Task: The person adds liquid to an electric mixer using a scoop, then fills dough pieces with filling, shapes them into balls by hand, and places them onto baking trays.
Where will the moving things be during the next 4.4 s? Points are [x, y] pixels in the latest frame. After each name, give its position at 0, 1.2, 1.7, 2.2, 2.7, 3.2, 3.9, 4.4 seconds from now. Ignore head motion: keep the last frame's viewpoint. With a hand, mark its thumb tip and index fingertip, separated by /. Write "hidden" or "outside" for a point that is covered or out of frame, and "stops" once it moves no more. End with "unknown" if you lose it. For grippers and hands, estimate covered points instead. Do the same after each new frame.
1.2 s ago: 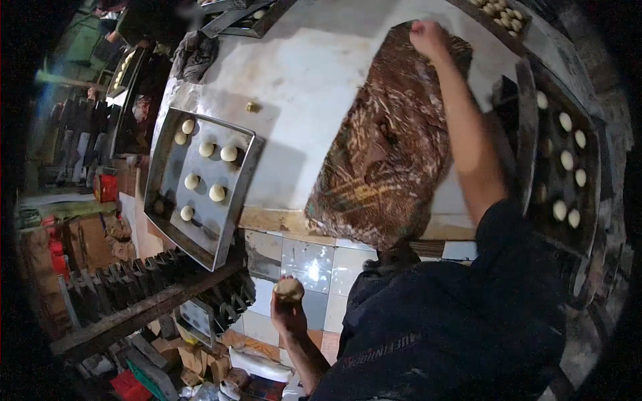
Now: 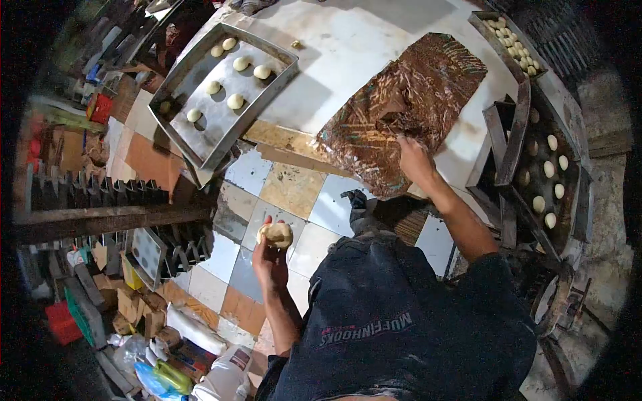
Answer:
pale dough piece: [277, 235] [309, 213] [229, 348] [147, 233] [124, 145] [183, 153] [188, 140] hidden
dab of chocolate filling: [399, 138] [310, 213] hidden hidden hidden hidden hidden hidden
left hand: [259, 233]/[268, 216] [330, 225]/[287, 196] [240, 358]/[224, 337] [143, 254]/[159, 220] [144, 142]/[131, 121] [207, 144]/[202, 141] [228, 286]/[231, 288] [354, 330]/[359, 330]
right hand: [409, 144]/[402, 134] [315, 236]/[321, 210] [241, 343]/[231, 329] [158, 231]/[149, 214] [147, 143]/[132, 133] [177, 150]/[170, 146] [189, 144]/[178, 122] [241, 303]/[235, 299]

